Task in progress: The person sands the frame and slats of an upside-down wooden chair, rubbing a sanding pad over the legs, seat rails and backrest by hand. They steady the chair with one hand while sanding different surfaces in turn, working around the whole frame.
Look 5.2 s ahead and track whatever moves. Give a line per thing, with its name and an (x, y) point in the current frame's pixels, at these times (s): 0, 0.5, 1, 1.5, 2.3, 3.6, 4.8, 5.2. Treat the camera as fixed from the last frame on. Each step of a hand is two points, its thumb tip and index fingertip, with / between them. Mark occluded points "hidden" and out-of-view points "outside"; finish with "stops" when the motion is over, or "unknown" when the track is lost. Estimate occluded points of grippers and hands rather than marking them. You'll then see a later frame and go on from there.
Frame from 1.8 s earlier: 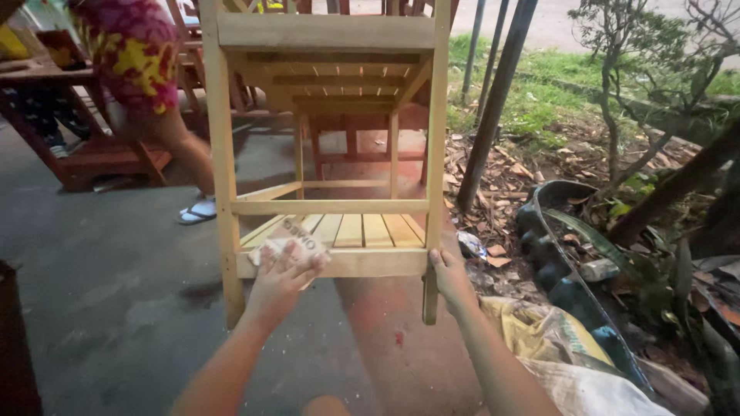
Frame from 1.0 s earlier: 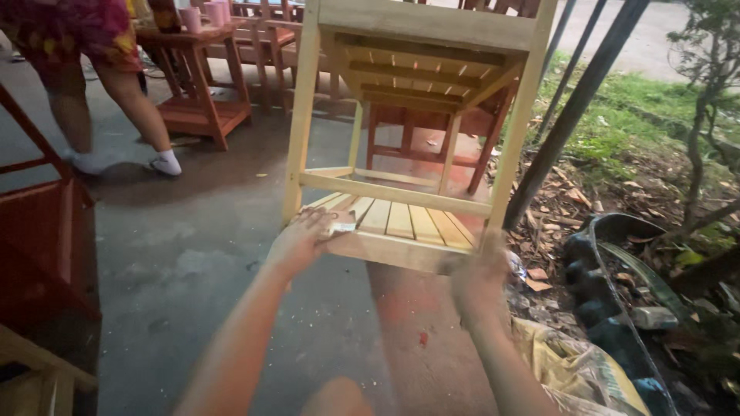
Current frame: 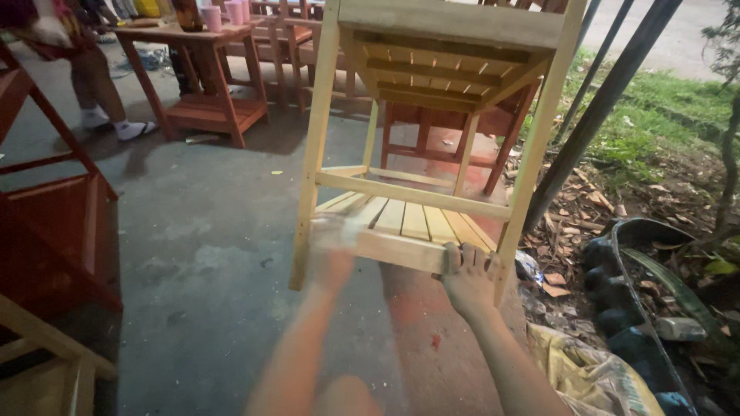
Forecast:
sandpaper sheet: (338, 233) (337, 243) (298, 239) (323, 220) (284, 204) (340, 226) (368, 235) (371, 235)
unpainted slatted wooden chair: (421, 156) (419, 150) (415, 155) (410, 146) (403, 149) (418, 150) stops
left hand: (357, 242)/(351, 219) (355, 253)/(350, 230) (312, 253)/(317, 231) (336, 240)/(348, 229) (302, 224)/(317, 214) (349, 249)/(367, 242) (374, 266)/(396, 263) (371, 262)/(391, 262)
right hand: (435, 275)/(453, 246) (435, 274)/(450, 242) (428, 273)/(446, 241) (423, 267)/(443, 237) (425, 255)/(436, 229) (433, 264)/(453, 236) stops

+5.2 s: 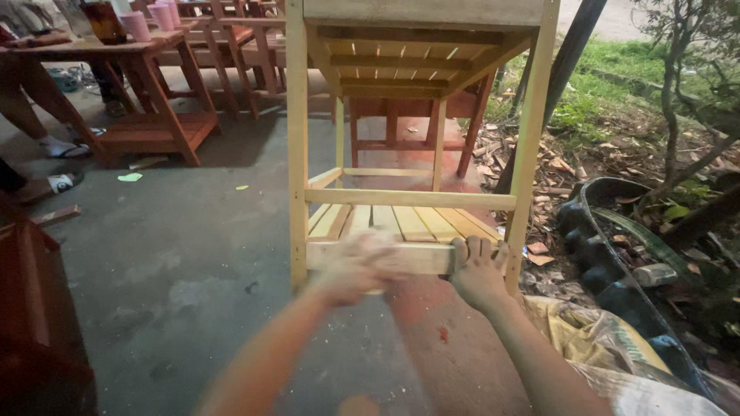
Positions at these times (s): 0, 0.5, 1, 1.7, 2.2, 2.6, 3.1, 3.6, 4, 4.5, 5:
sandpaper sheet: (370, 254) (394, 254) (424, 246) (459, 258) (455, 256) (367, 247) (385, 245) (402, 240) (464, 247) (484, 257) (479, 258)
unpainted slatted wooden chair: (409, 153) (410, 152) (411, 154) (414, 154) (418, 156) (417, 155) (418, 155) (422, 154) (428, 155) (418, 154) (413, 156)
left hand: (375, 284)/(397, 280) (397, 290)/(416, 275) (426, 278)/(438, 261) (462, 297)/(480, 284) (471, 290)/(489, 276) (381, 275)/(396, 266) (398, 270)/(415, 261) (414, 268)/(433, 256) (468, 289)/(488, 273) (497, 295)/(516, 285) (488, 293)/(502, 287)
right hand: (443, 274)/(459, 240) (440, 277)/(458, 240) (475, 281)/(517, 234) (498, 285)/(523, 236) (509, 291)/(529, 234) (506, 288)/(526, 233) (509, 293)/(537, 236) (513, 292)/(539, 235) (513, 286)/(554, 244) (516, 298)/(522, 278) (517, 308)/(525, 281)

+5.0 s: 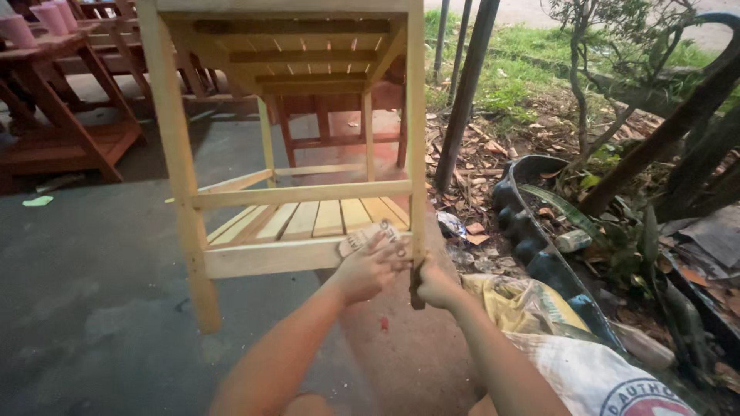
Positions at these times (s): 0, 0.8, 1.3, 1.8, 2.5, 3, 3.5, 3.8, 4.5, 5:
sandpaper sheet: (370, 244) (305, 246) (338, 244) (336, 245) (295, 244) (277, 255) (311, 255) (326, 259) (404, 292) (405, 293)
left hand: (381, 278)/(394, 270) (301, 276)/(326, 269) (346, 274)/(365, 260) (337, 275)/(359, 262) (310, 275)/(326, 265) (296, 268)/(306, 258) (332, 263)/(337, 256) (348, 268)/(345, 253) (389, 317)/(393, 308) (421, 288)/(415, 269)
right hand: (417, 288)/(425, 261) (410, 288)/(426, 255) (411, 288)/(423, 256) (411, 286)/(420, 258) (410, 284)/(418, 261) (410, 288)/(425, 271) (407, 287)/(420, 262) (411, 284)/(420, 267) (446, 281)/(432, 278) (427, 290)/(423, 266)

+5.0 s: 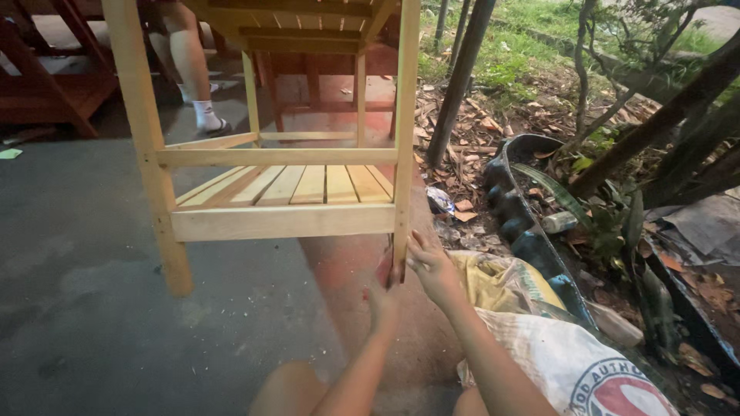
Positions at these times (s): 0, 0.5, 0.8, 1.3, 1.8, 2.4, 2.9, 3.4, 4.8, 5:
sandpaper sheet: (386, 266) (388, 266) (385, 279) (390, 248) (383, 274) (317, 250) (413, 299) (446, 217) (435, 233) (417, 215)
unpainted slatted wooden chair: (281, 113) (283, 113) (282, 113) (281, 114) (283, 115) (281, 114) (281, 114) (278, 108) (274, 127) (274, 105)
left hand: (403, 261)/(398, 242) (392, 272)/(388, 260) (392, 266)/(389, 255) (390, 258)/(396, 269) (389, 256)/(393, 258) (327, 251)/(319, 267) (413, 269)/(416, 270) (344, 202)/(330, 204) (329, 250)/(345, 230) (332, 230)/(346, 204)
right hand: (409, 263)/(407, 239) (405, 260)/(404, 240) (403, 258)/(403, 240) (406, 254)/(404, 238) (404, 263)/(405, 247) (443, 255)/(441, 244) (437, 288)/(420, 268) (438, 234)/(454, 191) (427, 234)/(435, 208) (414, 227)/(416, 195)

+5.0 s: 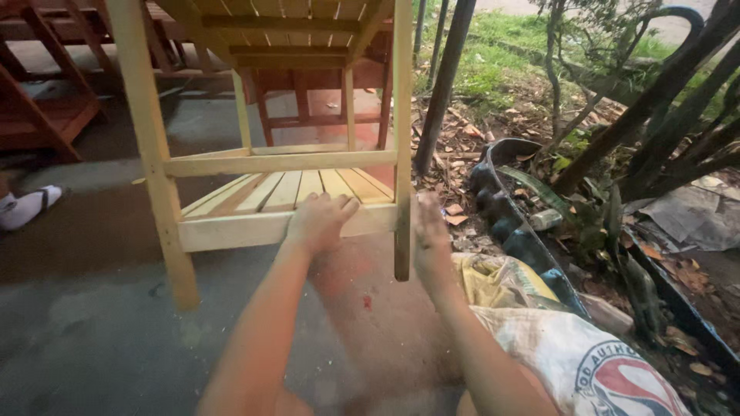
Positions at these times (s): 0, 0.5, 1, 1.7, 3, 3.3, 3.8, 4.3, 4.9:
sandpaper sheet: (421, 217) (444, 291) (414, 300) (401, 291) (393, 251) (396, 260) (389, 246) (403, 279) (383, 220)
left hand: (340, 236)/(353, 210) (340, 232)/(355, 207) (343, 233)/(355, 205) (382, 282)/(405, 272) (410, 261)/(404, 247) (408, 262)/(404, 250) (401, 270)/(398, 260) (407, 286)/(411, 271) (415, 224)/(412, 199)
right hand: (419, 229)/(420, 198) (442, 306)/(448, 272) (416, 309)/(415, 294) (412, 263)/(407, 252) (419, 239)/(401, 252) (418, 240)/(398, 252) (424, 238)/(400, 251) (426, 238)/(398, 249) (442, 220)/(406, 225)

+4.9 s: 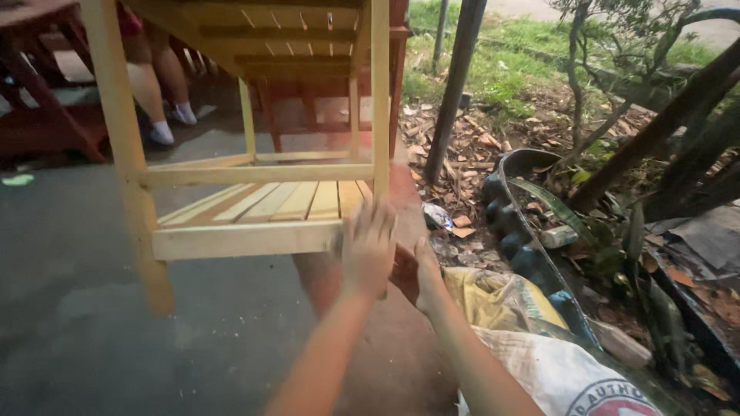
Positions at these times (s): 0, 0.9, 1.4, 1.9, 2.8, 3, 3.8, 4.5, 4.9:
sandpaper sheet: (356, 237) (360, 180) (368, 105) (343, 152) (345, 117) (358, 43) (337, 120) (342, 51) (317, 154)
left hand: (390, 243)/(387, 215) (389, 187)/(395, 161) (406, 104)/(400, 80) (379, 164)/(380, 132) (380, 125)/(375, 95) (399, 45)/(402, 15) (371, 146)/(374, 115) (380, 56)/(389, 31) (365, 146)/(357, 133)
right hand: (423, 238)/(387, 241) (433, 211)/(395, 211) (417, 196)/(388, 194) (402, 117)/(384, 110) (382, 139)/(380, 131) (384, 126)/(385, 123) (397, 144)/(383, 138) (399, 146)/(392, 139) (398, 147)/(392, 144)

